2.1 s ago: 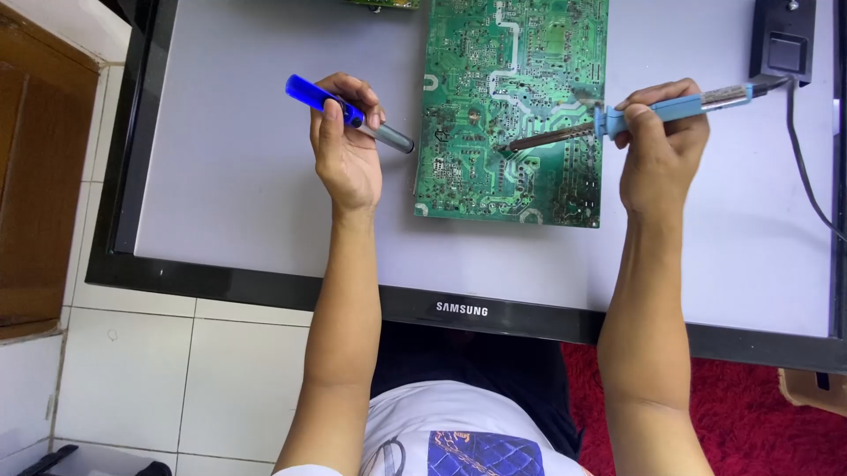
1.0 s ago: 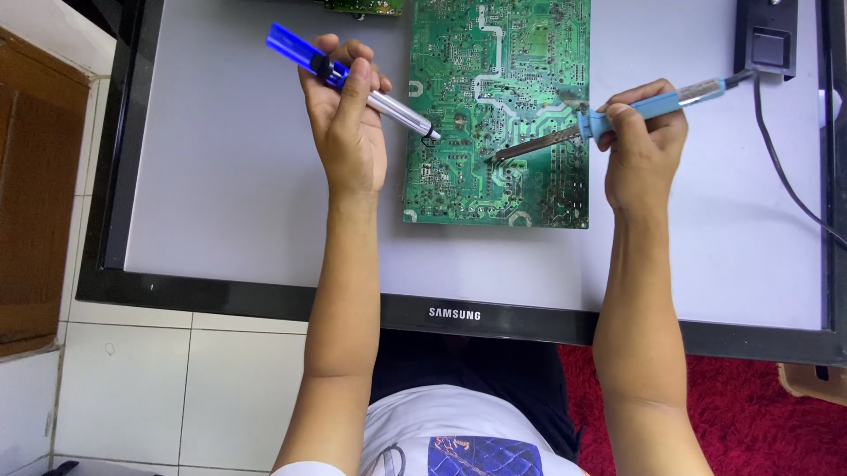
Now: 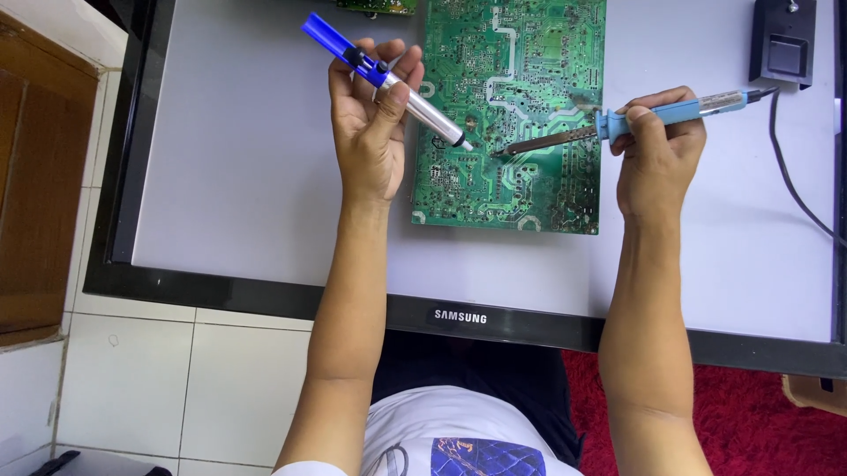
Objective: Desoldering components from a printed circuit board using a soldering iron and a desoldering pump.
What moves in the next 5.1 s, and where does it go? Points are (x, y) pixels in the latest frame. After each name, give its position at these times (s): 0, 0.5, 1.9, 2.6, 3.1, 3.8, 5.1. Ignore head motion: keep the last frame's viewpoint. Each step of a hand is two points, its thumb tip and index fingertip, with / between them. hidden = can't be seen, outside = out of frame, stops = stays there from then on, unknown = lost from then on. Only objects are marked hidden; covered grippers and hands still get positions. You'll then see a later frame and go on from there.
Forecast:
blue and silver desoldering pump: (388, 82) (391, 84) (390, 93) (394, 94) (397, 97) (395, 97) (421, 71)
left hand: (402, 88)/(369, 50) (408, 89)/(371, 57) (405, 88)/(389, 59) (399, 86)/(396, 63) (403, 90)/(400, 70) (401, 91)/(398, 71) (434, 65)/(430, 42)

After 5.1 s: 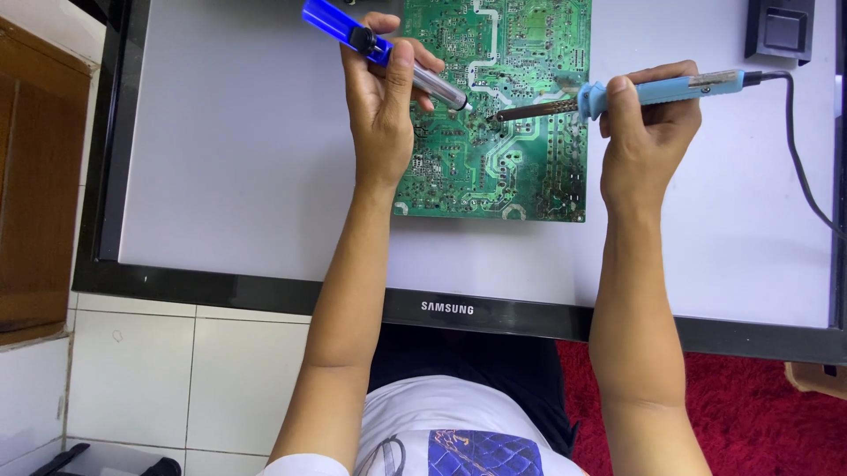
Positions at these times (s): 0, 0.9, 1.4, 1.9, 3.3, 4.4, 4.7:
blue and silver desoldering pump: (388, 57) (381, 61) (397, 63) (395, 61) (448, 65) (365, 81) (358, 85)
light blue soldering iron: (615, 97) (596, 45) (591, 54) (615, 69) (656, 102) (634, 103) (624, 103)
left hand: (400, 50)/(396, 26) (394, 55)/(388, 31) (409, 57)/(404, 33) (410, 54)/(405, 29) (467, 65)/(466, 51) (368, 67)/(384, 63) (354, 69)/(368, 70)
right hand: (620, 76)/(631, 89) (589, 11)/(613, 23) (579, 27)/(604, 32) (620, 40)/(629, 59) (676, 78)/(678, 99) (660, 82)/(659, 93) (649, 82)/(650, 93)

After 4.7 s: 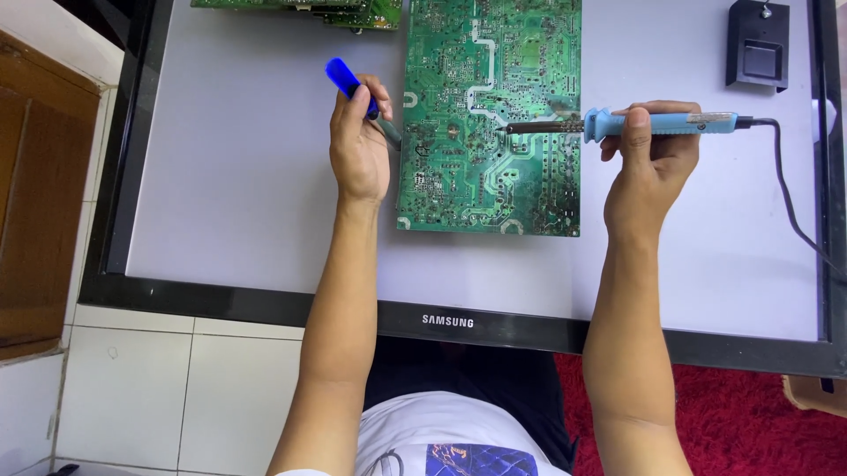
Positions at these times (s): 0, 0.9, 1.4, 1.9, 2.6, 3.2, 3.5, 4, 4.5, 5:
blue and silver desoldering pump: (367, 107) (364, 107) (351, 111) (364, 115) (364, 109) (356, 114) (351, 116) (358, 124) (365, 114) (368, 109)
light blue soldering iron: (615, 126) (602, 126) (595, 128) (569, 79) (544, 71) (570, 100) (565, 103) (567, 97) (584, 119) (596, 124)
left hand: (364, 93)/(376, 94) (362, 100)/(370, 88) (314, 87)/(351, 98) (337, 91)/(372, 103) (359, 96)/(377, 95) (345, 106)/(355, 103) (312, 92)/(345, 97) (319, 93)/(360, 114) (350, 91)/(384, 104) (364, 93)/(387, 98)
right hand: (638, 107)/(639, 117) (621, 113)/(622, 119) (610, 114)/(613, 122) (562, 71)/(575, 71) (530, 66)/(545, 63) (556, 84)/(573, 92) (547, 90)/(564, 92) (553, 83)/(569, 87) (578, 103)/(597, 109) (602, 111)/(616, 120)

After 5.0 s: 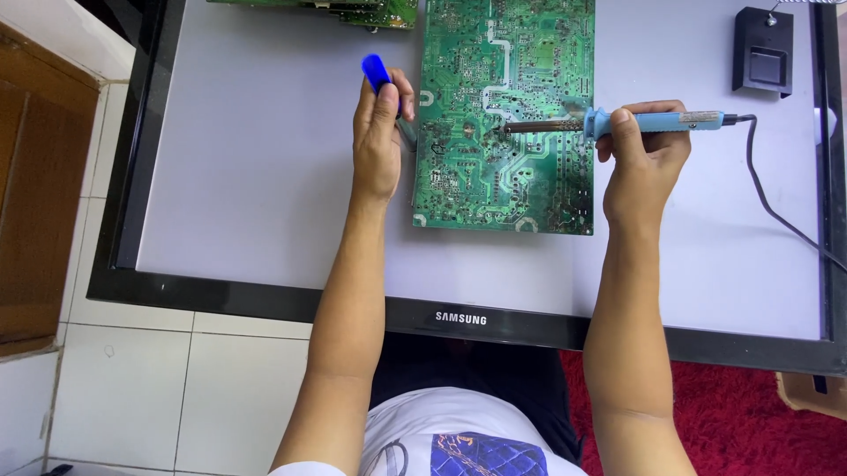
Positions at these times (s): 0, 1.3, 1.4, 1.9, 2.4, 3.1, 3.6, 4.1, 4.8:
blue and silver desoldering pump: (392, 104) (450, 67) (454, 68) (473, 72) (463, 69) (354, 105) (363, 105) (361, 102) (355, 106)
light blue soldering iron: (613, 123) (612, 119) (614, 121) (641, 120) (632, 120) (623, 119) (620, 119) (622, 84) (628, 111)
left hand: (389, 88)/(410, 94) (436, 43)/(464, 38) (441, 44)/(468, 41) (468, 56)/(496, 51) (476, 55)/(484, 49) (347, 86)/(355, 80) (376, 95)/(363, 74) (373, 92)/(359, 75) (365, 95)/(352, 79)
right hand: (620, 110)/(633, 120) (620, 104)/(629, 115) (621, 105)/(632, 115) (654, 103)/(660, 114) (645, 104)/(653, 114) (634, 100)/(641, 114) (631, 99)/(640, 113) (631, 55)/(644, 70) (646, 91)/(653, 106)

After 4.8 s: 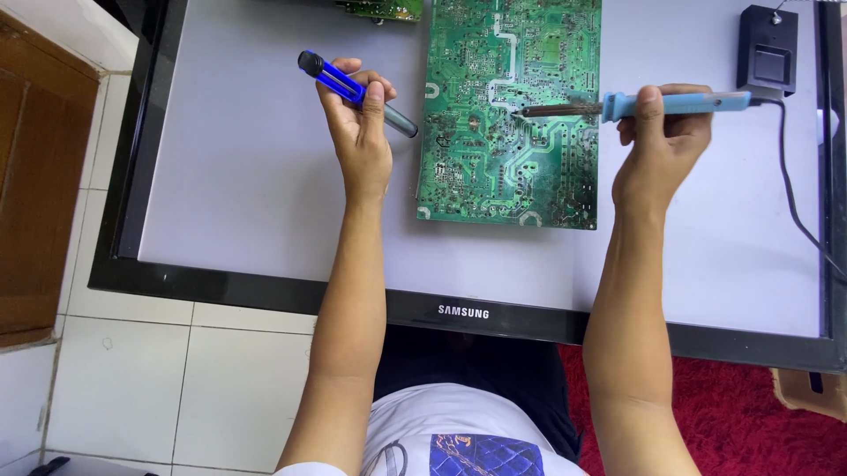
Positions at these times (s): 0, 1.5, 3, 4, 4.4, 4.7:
blue and silver desoldering pump: (360, 97) (361, 100) (351, 99) (435, 55) (441, 58) (429, 61)
light blue soldering iron: (633, 106) (622, 117) (619, 120) (637, 120) stops
left hand: (371, 86)/(358, 69) (367, 90)/(353, 74) (355, 89)/(341, 73) (451, 45)/(434, 22) (461, 50)/(444, 25) (442, 53)/(429, 35)
right hand: (651, 86)/(657, 101) (622, 115)/(628, 113) (630, 104)/(635, 121) (650, 102)/(654, 123) stops

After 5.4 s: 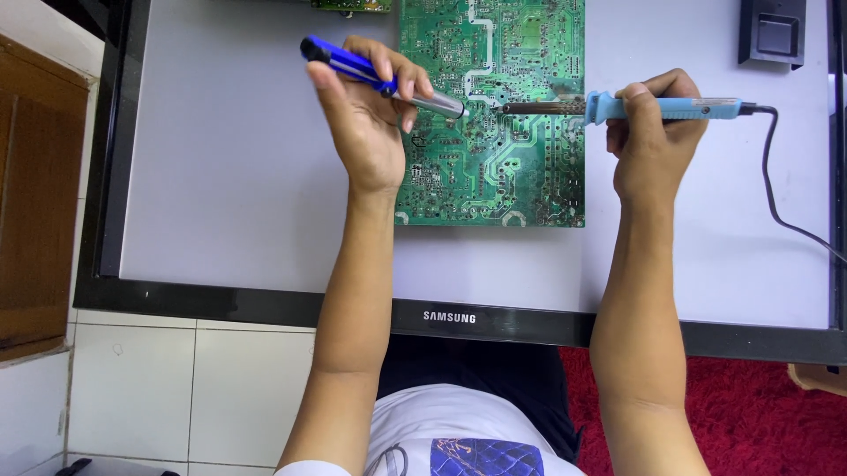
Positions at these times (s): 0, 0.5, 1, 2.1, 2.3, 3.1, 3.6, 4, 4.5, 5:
blue and silver desoldering pump: (386, 82) (389, 80) (399, 74) (404, 84) (387, 89) (392, 105) (410, 57) (418, 57) (364, 84) (357, 107)
light blue soldering iron: (619, 108) (611, 98) (588, 82) (602, 87) (616, 82) (588, 59) (577, 50) (584, 66) (606, 92) (598, 88)
left hand: (312, 73)/(387, 76) (318, 56)/(385, 76) (365, 52)/(396, 62) (347, 56)/(406, 59) (310, 57)/(379, 81) (377, 85)/(393, 56) (396, 31)/(415, 5) (416, 27)/(417, 18) (300, 48)/(359, 60) (338, 80)/(368, 87)
right hand: (632, 85)/(638, 108) (613, 75)/(628, 100) (568, 65)/(596, 82) (585, 68)/(607, 89) (609, 62)/(626, 81) (555, 48)/(596, 52) (554, 46)/(585, 39) (558, 68)/(576, 57) (588, 82)/(609, 79) (581, 77)/(604, 75)

